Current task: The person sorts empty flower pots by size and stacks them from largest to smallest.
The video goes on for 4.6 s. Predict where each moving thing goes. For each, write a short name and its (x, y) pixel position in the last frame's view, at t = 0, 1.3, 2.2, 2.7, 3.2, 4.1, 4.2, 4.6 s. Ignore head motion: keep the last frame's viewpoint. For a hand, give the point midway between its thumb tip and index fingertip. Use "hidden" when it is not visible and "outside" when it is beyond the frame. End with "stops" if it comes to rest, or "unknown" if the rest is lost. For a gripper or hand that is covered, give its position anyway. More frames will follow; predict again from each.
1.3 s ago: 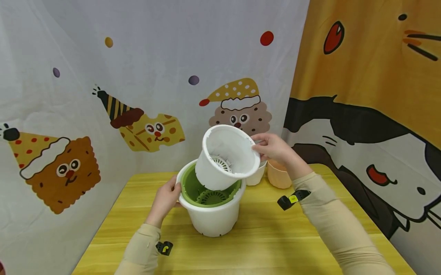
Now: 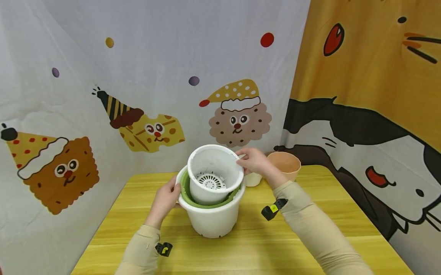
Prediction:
medium white flower pot: (215, 174) (210, 182) stops
right hand: (237, 159) (230, 166) (230, 167) (229, 168) (229, 166) (230, 164) stops

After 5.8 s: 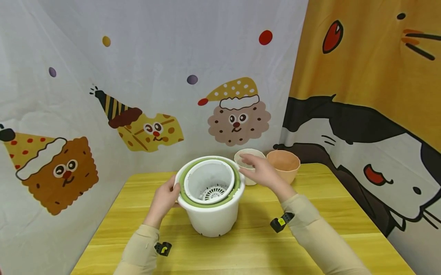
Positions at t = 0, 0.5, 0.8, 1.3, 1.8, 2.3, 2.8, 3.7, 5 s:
right hand: (241, 163) (248, 166) (252, 169) (264, 172) (276, 173) (287, 172) (287, 171) (282, 173) (285, 177)

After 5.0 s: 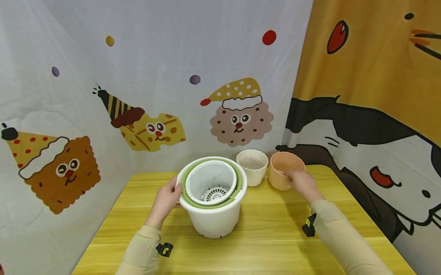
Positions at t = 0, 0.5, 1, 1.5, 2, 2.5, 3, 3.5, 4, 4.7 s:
peach flower pot: (286, 170) (288, 171) (290, 173) (293, 170) (289, 162) (279, 154) (270, 149) (261, 143) (246, 142) (228, 149)
right hand: (288, 179) (290, 180) (295, 180) (300, 175) (300, 171) (291, 163) (285, 159) (279, 155) (264, 155) (248, 159)

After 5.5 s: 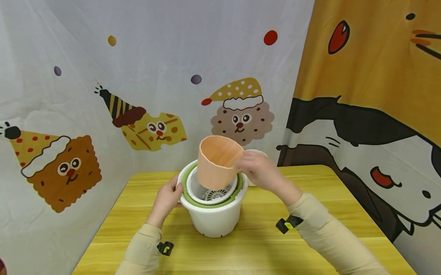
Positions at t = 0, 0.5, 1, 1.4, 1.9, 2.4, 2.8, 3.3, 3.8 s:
peach flower pot: (219, 163) (216, 171) (214, 175) (213, 177) (213, 179) (214, 178) (214, 179) (213, 180) (212, 182)
right hand: (237, 170) (233, 176) (231, 180) (229, 183) (228, 187) (230, 186) (229, 187) (229, 190) (227, 191)

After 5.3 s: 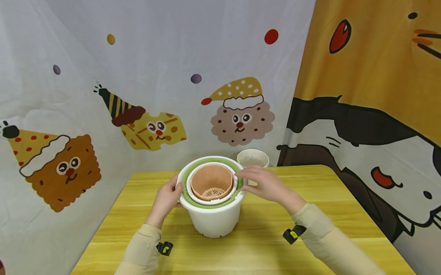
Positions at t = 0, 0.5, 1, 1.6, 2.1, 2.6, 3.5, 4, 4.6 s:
right hand: (240, 183) (251, 181) (259, 180) (259, 175) (258, 172) (256, 168) (252, 172) (253, 175) (256, 177)

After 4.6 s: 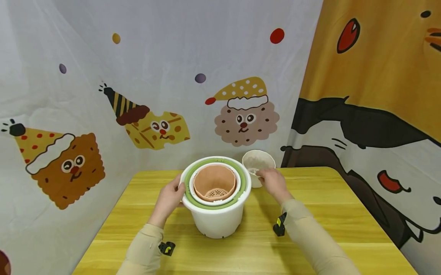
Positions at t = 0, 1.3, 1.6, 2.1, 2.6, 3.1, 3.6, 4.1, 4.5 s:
small cream flower pot: (258, 168) (263, 169) (264, 170) (267, 173) (268, 178) (269, 177) (272, 166) (272, 156) (269, 149)
right hand: (260, 178) (264, 179) (266, 179) (272, 178) (275, 179) (279, 177) (284, 169) (286, 160) (285, 153)

